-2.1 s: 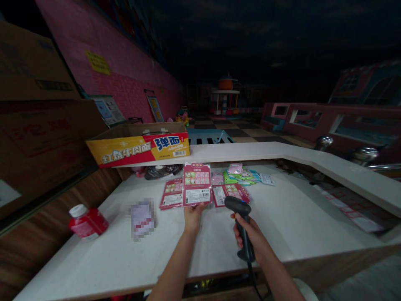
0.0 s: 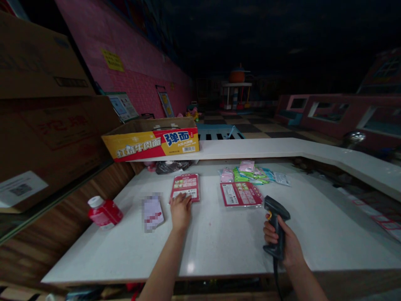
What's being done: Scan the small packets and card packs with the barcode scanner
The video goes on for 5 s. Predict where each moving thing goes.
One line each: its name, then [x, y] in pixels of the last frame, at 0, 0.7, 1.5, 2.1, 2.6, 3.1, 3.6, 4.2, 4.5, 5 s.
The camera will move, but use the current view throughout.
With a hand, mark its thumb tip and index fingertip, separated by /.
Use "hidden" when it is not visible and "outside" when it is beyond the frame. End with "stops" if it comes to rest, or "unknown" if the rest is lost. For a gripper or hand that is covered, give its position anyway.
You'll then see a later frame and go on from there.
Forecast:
black barcode scanner: [276, 222] [276, 220] [277, 221] [252, 226] [249, 224] [267, 222] [279, 221] [278, 220] stops
red card pack: [241, 194] [241, 194] [223, 181] [207, 181] [206, 180] [200, 183] [184, 189] stops
left hand: [190, 201]/[193, 199] [221, 194]/[218, 191] [215, 195]/[212, 190] [212, 198]/[208, 193] [212, 198]/[209, 194] [204, 198]/[201, 194] [186, 197]/[185, 206] [190, 200]/[193, 196] [192, 199]/[194, 194] [226, 191]/[221, 188]
right hand: [274, 217]/[271, 219] [275, 214]/[270, 216] [276, 215]/[270, 216] [244, 216]/[243, 221] [240, 214]/[241, 221] [262, 213]/[256, 214] [278, 216]/[271, 215] [277, 215]/[274, 216] [276, 213]/[272, 215] [277, 212]/[271, 215]

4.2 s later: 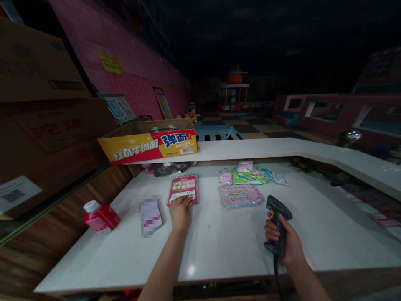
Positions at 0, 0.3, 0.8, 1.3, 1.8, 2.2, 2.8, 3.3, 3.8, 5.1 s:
black barcode scanner: [278, 221] [276, 219] [276, 219] [277, 218] [272, 219] [251, 232] [255, 228] [278, 219] [280, 219] [280, 216]
pink card pack: [241, 195] [241, 195] [240, 193] [233, 193] [211, 181] [211, 182] [211, 183] [186, 184] [183, 189] [183, 188]
left hand: [189, 202]/[192, 198] [191, 201]/[193, 196] [226, 192]/[220, 189] [219, 193]/[213, 190] [217, 199]/[211, 193] [217, 200]/[212, 194] [218, 200]/[212, 194] [190, 195]/[187, 195] [190, 202]/[189, 202] unknown
right hand: [276, 216]/[273, 217] [275, 213]/[271, 215] [277, 212]/[271, 215] [277, 212]/[271, 216] [269, 212]/[263, 215] [243, 224]/[244, 228] [247, 219]/[247, 223] [278, 213]/[270, 215] [278, 214]/[273, 216] [279, 209]/[272, 212]

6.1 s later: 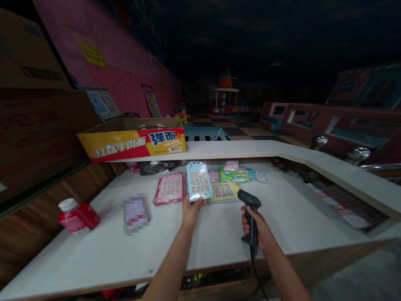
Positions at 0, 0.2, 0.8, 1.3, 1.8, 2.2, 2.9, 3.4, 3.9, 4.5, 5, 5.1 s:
black barcode scanner: [251, 214] [237, 219] [236, 221] [254, 212] [258, 213] [258, 212] [254, 208] [255, 209] [254, 212] [238, 225] [241, 220] [247, 215]
light blue card pack: [199, 181] [200, 179] [201, 180] [196, 184] [171, 189] stops
yellow card pack: [225, 191] [225, 191] [225, 191] [225, 191] [225, 191] [225, 191] [225, 191] [221, 192] [199, 183] stops
left hand: [203, 197]/[198, 193] [204, 197]/[199, 194] [203, 197]/[199, 194] [197, 197]/[193, 195] [170, 197]/[169, 205] [180, 201]/[178, 196] [204, 194]/[204, 192] [208, 193]/[203, 191] [204, 200]/[199, 193] stops
right hand: [246, 206]/[242, 210] [231, 211]/[230, 215] [228, 212]/[229, 220] [252, 205]/[247, 209] [257, 207]/[253, 210] [256, 207]/[253, 210] [255, 202]/[249, 206] [255, 201]/[249, 205] [250, 205]/[246, 208] [230, 216]/[231, 221] [235, 211]/[233, 216] [243, 208]/[239, 212]

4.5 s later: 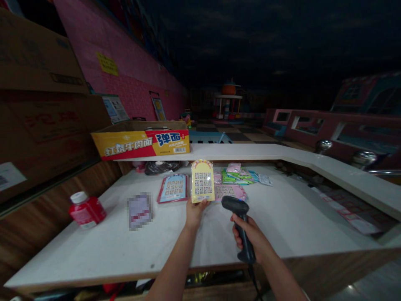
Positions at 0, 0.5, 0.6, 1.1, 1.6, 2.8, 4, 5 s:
black barcode scanner: [240, 223] [242, 218] [249, 214] [258, 214] [258, 213] [257, 211] [235, 219] [254, 212]
yellow card pack: [202, 181] [203, 182] [202, 183] [189, 182] [177, 188] [173, 187] stops
pink card pack: [229, 192] [229, 192] [229, 192] [229, 192] [229, 192] [230, 191] [199, 181] [200, 182]
left hand: [208, 200]/[204, 192] [208, 199]/[203, 193] [207, 199]/[203, 193] [191, 193]/[187, 190] [174, 198]/[175, 205] [219, 194]/[209, 188] [204, 198]/[199, 193] [205, 198]/[200, 193]
right hand: [232, 213]/[232, 220] [236, 209]/[235, 215] [245, 207]/[241, 211] [256, 207]/[253, 212] [256, 207]/[254, 212] [257, 204]/[253, 210] [227, 209]/[228, 214] [253, 204]/[248, 208]

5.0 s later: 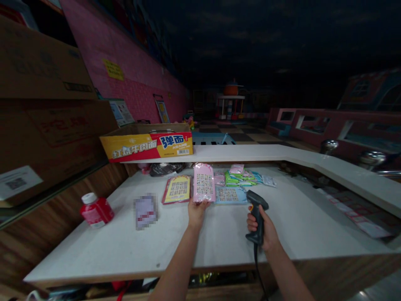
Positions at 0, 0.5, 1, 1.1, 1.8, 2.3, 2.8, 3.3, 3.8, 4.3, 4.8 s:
black barcode scanner: [258, 213] [258, 214] [258, 214] [258, 214] [257, 213] [257, 211] [259, 213] [242, 218] [239, 221] [256, 211] [257, 213]
pink card pack: [204, 183] [185, 182] [180, 190] [180, 190] [178, 188] [178, 188] [178, 188] [178, 188] [178, 188] [178, 188] hidden
light blue card pack: [231, 196] [231, 196] [231, 196] [231, 196] [231, 196] [227, 193] [216, 189] [206, 181] [206, 183] [207, 184] [178, 186]
left hand: [209, 199]/[204, 194] [189, 195]/[186, 192] [179, 204]/[179, 204] [181, 206]/[183, 201] [194, 202]/[196, 196] [217, 196]/[209, 190] [209, 196]/[205, 195] [209, 198]/[204, 193] [209, 199]/[205, 194] [210, 199]/[204, 195] [184, 193]/[179, 191]
right hand: [256, 205]/[251, 210] [256, 206]/[252, 210] [256, 206]/[253, 210] [256, 206]/[254, 210] [256, 204]/[253, 209] [257, 202]/[251, 207] [258, 204]/[253, 209] [237, 207]/[234, 214] [234, 209]/[232, 218] [254, 204]/[251, 208] [253, 207]/[252, 210]

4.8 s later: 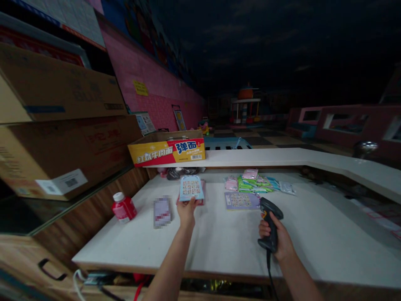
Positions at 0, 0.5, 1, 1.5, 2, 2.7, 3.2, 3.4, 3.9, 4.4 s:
black barcode scanner: [271, 221] [270, 220] [271, 219] [270, 218] [271, 219] [249, 234] [248, 236] [250, 234] [266, 230] [275, 225]
purple card pack: [242, 201] [242, 201] [242, 201] [242, 198] [238, 203] [210, 187] [210, 188] [211, 188] [193, 190] [192, 192]
left hand: [196, 196]/[192, 194] [192, 207]/[192, 203] [199, 207]/[199, 198] [231, 199]/[224, 194] [228, 205]/[220, 199] [213, 206]/[208, 202] [213, 205]/[209, 202] [213, 205]/[209, 202] [194, 197]/[192, 199] [196, 208]/[197, 201]
right hand: [267, 214]/[265, 217] [267, 213]/[265, 215] [267, 212]/[265, 215] [267, 210]/[264, 214] [268, 211]/[265, 214] [242, 226]/[242, 230] [237, 228]/[243, 238] [240, 226]/[243, 233] [258, 221]/[258, 225] [267, 216]/[266, 220]

